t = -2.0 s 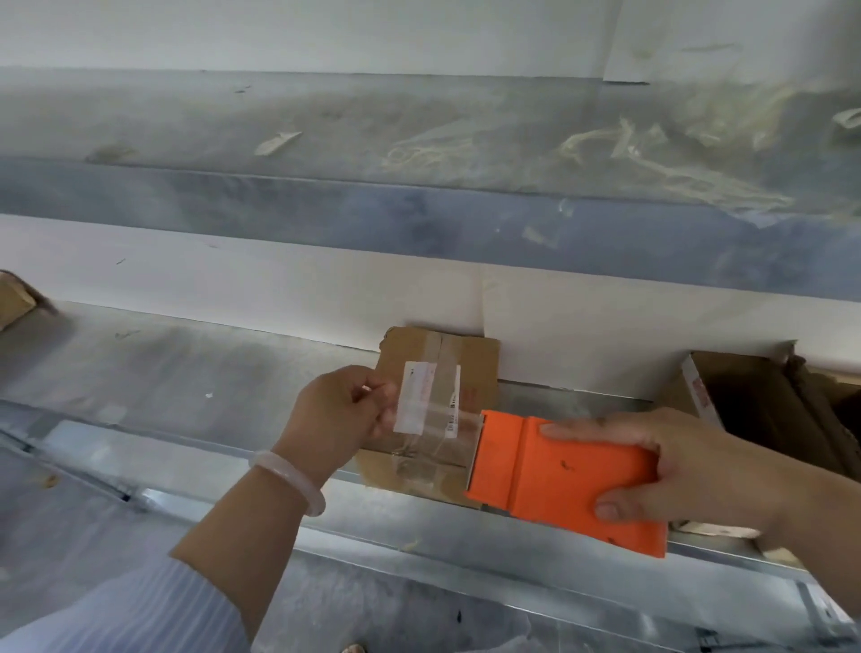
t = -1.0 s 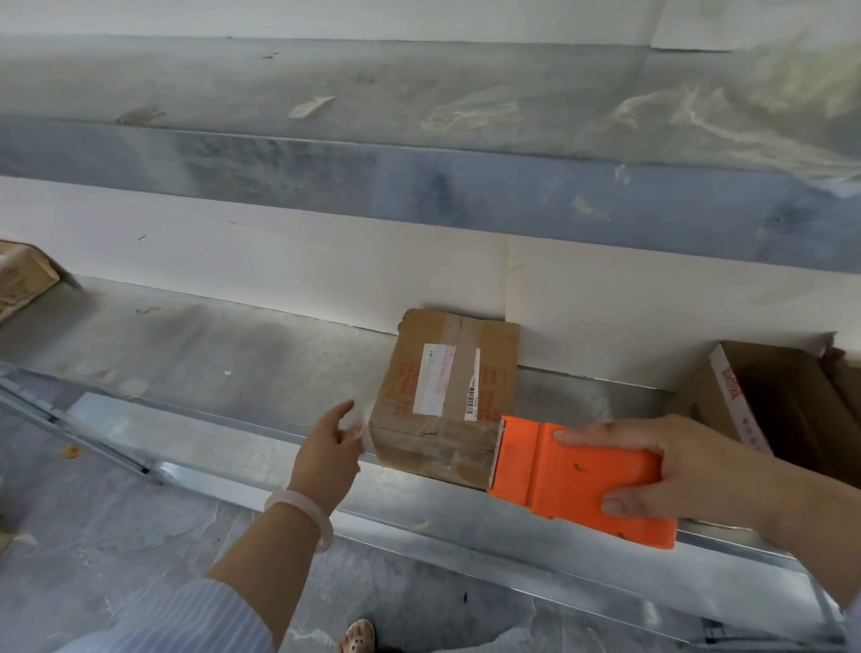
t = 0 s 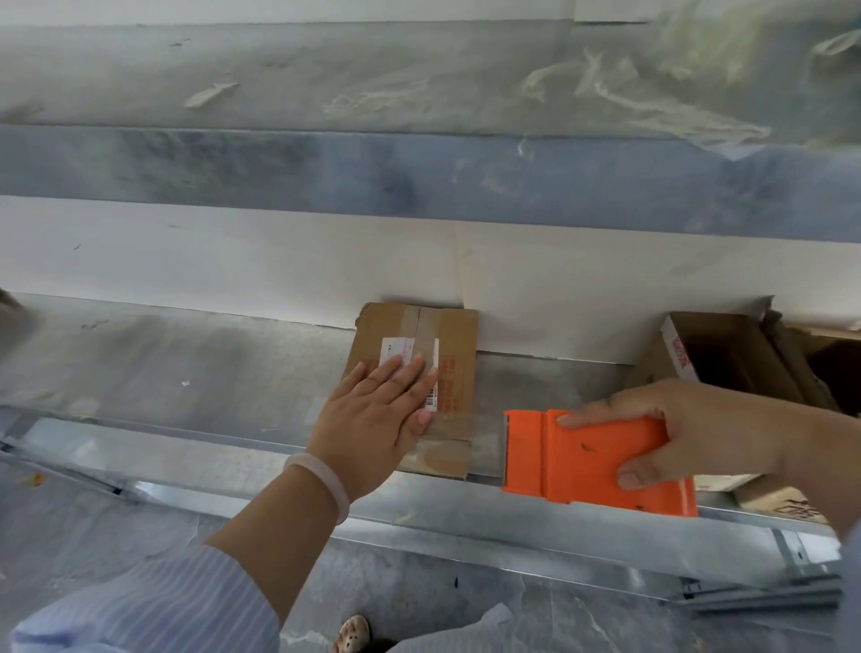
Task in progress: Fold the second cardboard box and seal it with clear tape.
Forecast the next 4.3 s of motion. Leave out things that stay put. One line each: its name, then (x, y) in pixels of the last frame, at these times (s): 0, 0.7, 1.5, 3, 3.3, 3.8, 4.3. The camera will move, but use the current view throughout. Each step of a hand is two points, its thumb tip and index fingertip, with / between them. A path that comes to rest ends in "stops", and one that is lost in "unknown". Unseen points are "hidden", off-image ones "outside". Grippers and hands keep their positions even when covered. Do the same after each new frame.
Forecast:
orange tape dispenser: (599, 462) (554, 464) (603, 472) (605, 468) (605, 467) (608, 466) (606, 460)
left hand: (424, 404)/(428, 376) (423, 404)/(428, 374) (417, 406)/(426, 375) (473, 399)/(457, 341) stops
right hand: (612, 484)/(560, 414) (536, 480)/(502, 419) (617, 497)/(565, 421) (622, 494)/(574, 421) (622, 493)/(573, 419) (626, 496)/(575, 420) (618, 477)/(572, 410)

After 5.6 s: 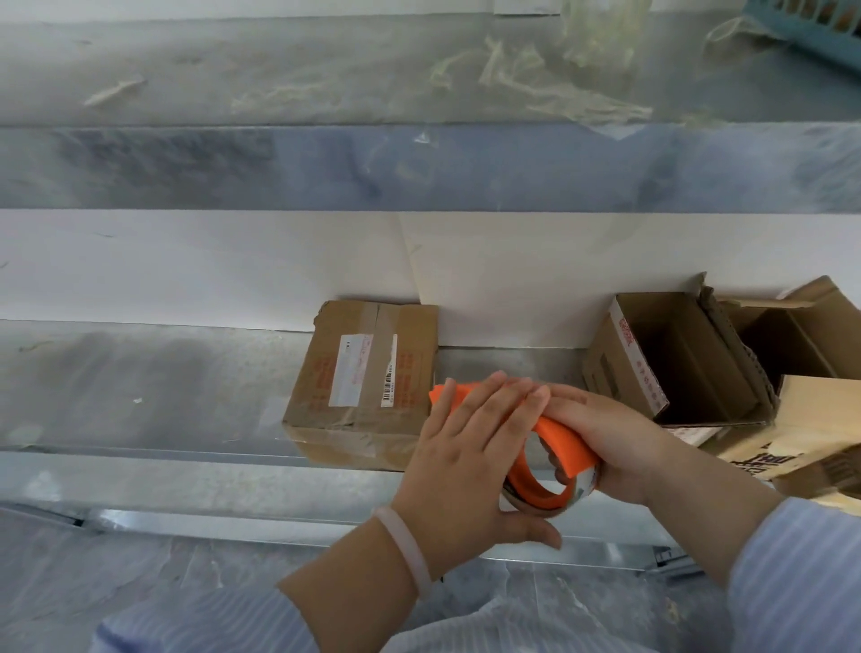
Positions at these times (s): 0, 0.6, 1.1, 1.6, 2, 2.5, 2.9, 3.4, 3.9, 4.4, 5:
orange tape dispenser: (527, 438) (545, 446) (583, 455) (624, 464) (644, 440) (640, 420) (642, 441) (622, 474) (549, 474) (460, 463) (478, 440)
used-up tape roll with white core: (552, 482) (582, 491) (618, 489) (657, 488) (691, 487) (679, 460) (682, 484) (663, 515) hidden hidden hidden
left hand: (565, 533)/(538, 387) (406, 380)/(412, 332) stops
right hand: (525, 399)/(503, 390) (571, 469)/(520, 404) unknown

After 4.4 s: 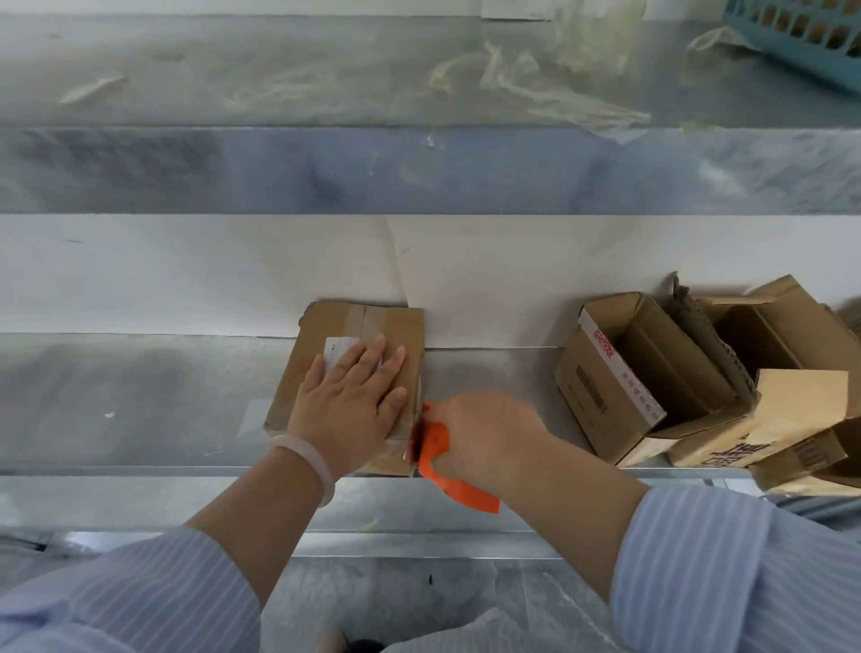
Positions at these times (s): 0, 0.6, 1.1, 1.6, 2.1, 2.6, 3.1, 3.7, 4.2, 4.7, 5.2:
orange tape dispenser: (455, 464) (472, 441) (534, 391) (546, 365) (541, 381) (494, 401) (477, 388) (483, 405) stops
used-up tape roll with white core: hidden hidden (538, 429) (538, 416) (532, 429) hidden hidden (503, 409) stops
left hand: (396, 388)/(403, 339) (395, 387)/(402, 337) (404, 381)/(399, 342) (514, 410)/(516, 370) (494, 420)/(492, 384) (318, 404)/(323, 386) (330, 430)/(333, 411) (333, 431)/(355, 413) (307, 422)/(282, 349) (282, 400)/(284, 365) (274, 398)/(284, 362)
right hand: (425, 445)/(423, 441) (450, 437)/(443, 409) (560, 370)/(522, 382) (574, 361)/(554, 389) (565, 361)/(537, 384) (486, 403)/(499, 357) (455, 425)/(461, 360) (373, 438)/(366, 400) (383, 435)/(400, 379) (397, 407)/(426, 379) (372, 406)/(401, 379)

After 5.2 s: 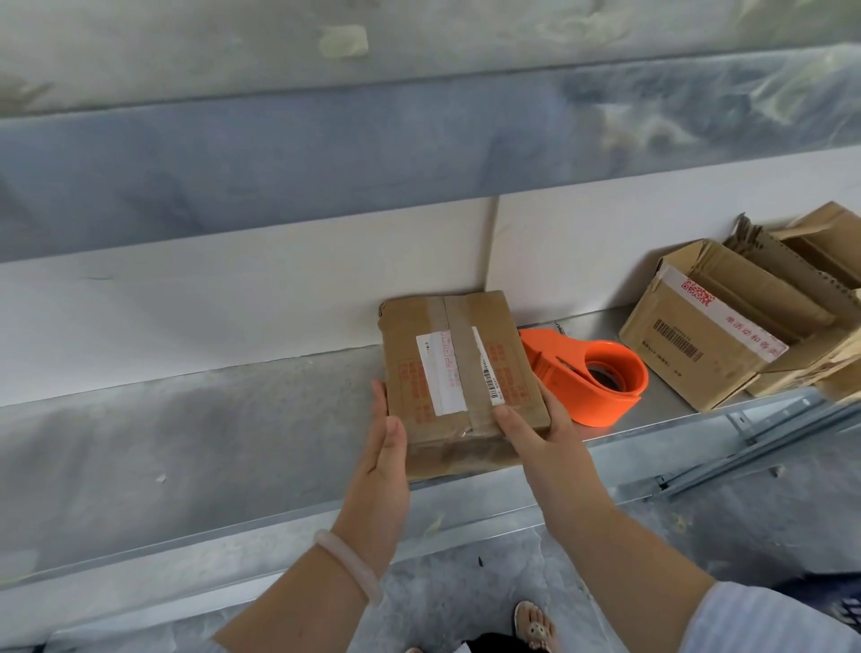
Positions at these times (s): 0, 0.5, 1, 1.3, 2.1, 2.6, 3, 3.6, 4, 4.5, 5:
small taped cardboard box with white label: (457, 382) (446, 394) (447, 395) (445, 396) (445, 392) (436, 393) (440, 394) (413, 442) (389, 425) (408, 418) (422, 403)
left hand: (396, 414)/(382, 374) (414, 414)/(389, 375) (446, 444)/(386, 377) (409, 444)/(370, 374) (413, 420)/(373, 368) (421, 448)/(438, 418) (402, 451)/(421, 414) (381, 440)/(374, 378) (370, 441)/(353, 392) (396, 482)/(377, 432) (405, 482)/(396, 434)
right hand: (500, 400)/(513, 366) (496, 413)/(495, 385) (484, 432)/(491, 396) (511, 425)/(494, 392) (486, 413)/(514, 363) (491, 440)/(472, 410) (488, 438)/(516, 368) (485, 392)/(493, 358) (435, 494)/(414, 436) (406, 500)/(417, 406) (556, 400)/(566, 349)

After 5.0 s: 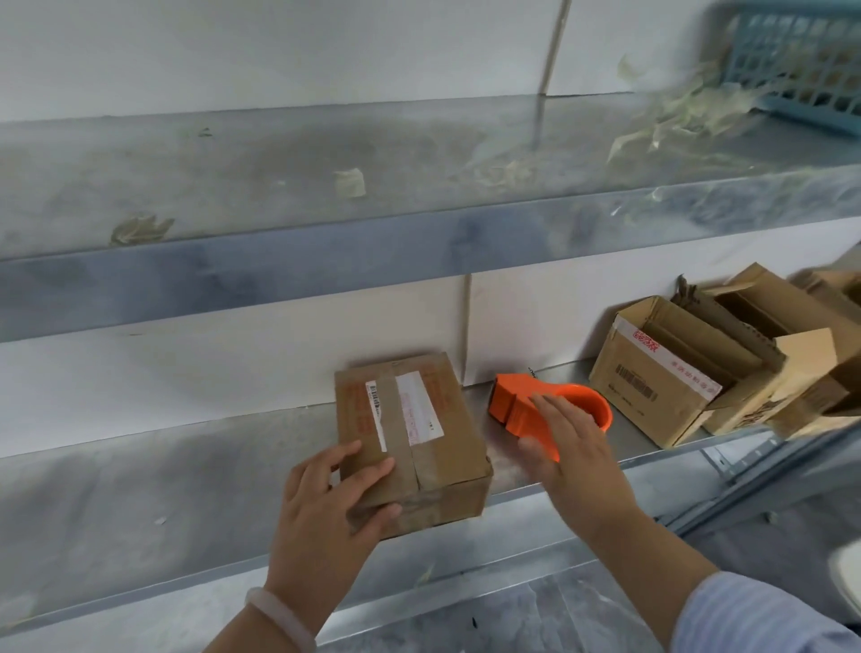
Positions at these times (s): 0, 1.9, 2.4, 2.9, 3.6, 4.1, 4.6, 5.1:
orange tape dispenser: (549, 413) (630, 394) hidden hidden (592, 411) (563, 413) stops
used-up tape roll with white core: hidden (636, 388) hidden hidden (505, 92) stops
left hand: (392, 516)/(384, 470) (648, 404)/(635, 345) unknown
right hand: (524, 434)/(535, 391) (651, 384)/(608, 400) unknown

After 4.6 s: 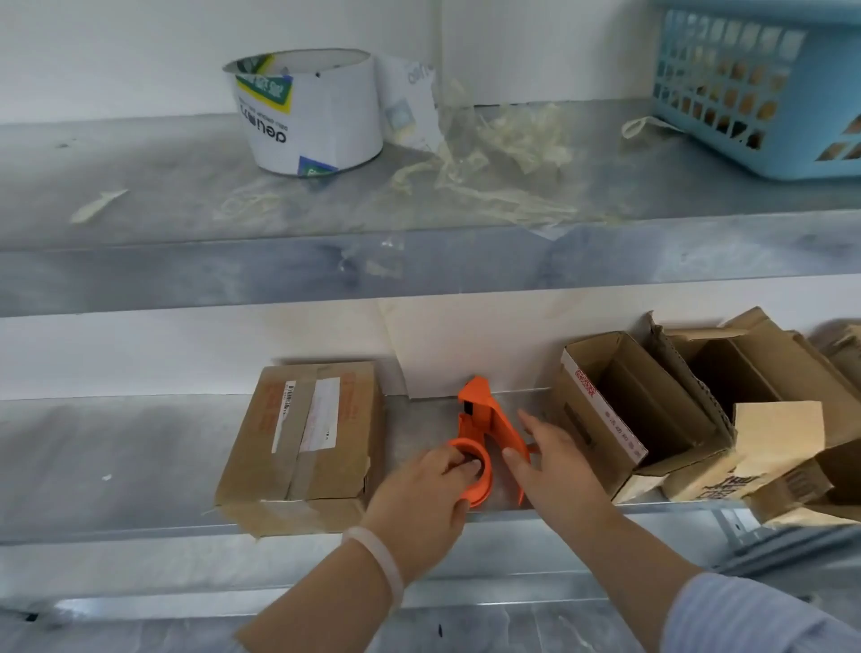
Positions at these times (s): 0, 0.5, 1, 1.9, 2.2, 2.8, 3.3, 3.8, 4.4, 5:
small taped cardboard box with white label: (304, 446) (304, 446) (310, 449) (308, 441) (307, 447) (280, 452) stops
orange tape dispenser: (487, 442) (469, 443) stops
left hand: (464, 489)/(479, 452) (331, 477)/(322, 444) (293, 507)/(299, 475) (287, 475)/(278, 420) (285, 485)/(279, 427) outside outside (217, 472)/(240, 415) outside outside
right hand: (505, 444)/(513, 411) (438, 474)/(427, 421) (304, 505)/(317, 462) (313, 485)/(344, 420) (311, 497)/(341, 437) (304, 487)/(333, 429) (299, 490)/(334, 425) (305, 469)/(311, 411) (300, 454)/(306, 395) (255, 449)/(265, 417)

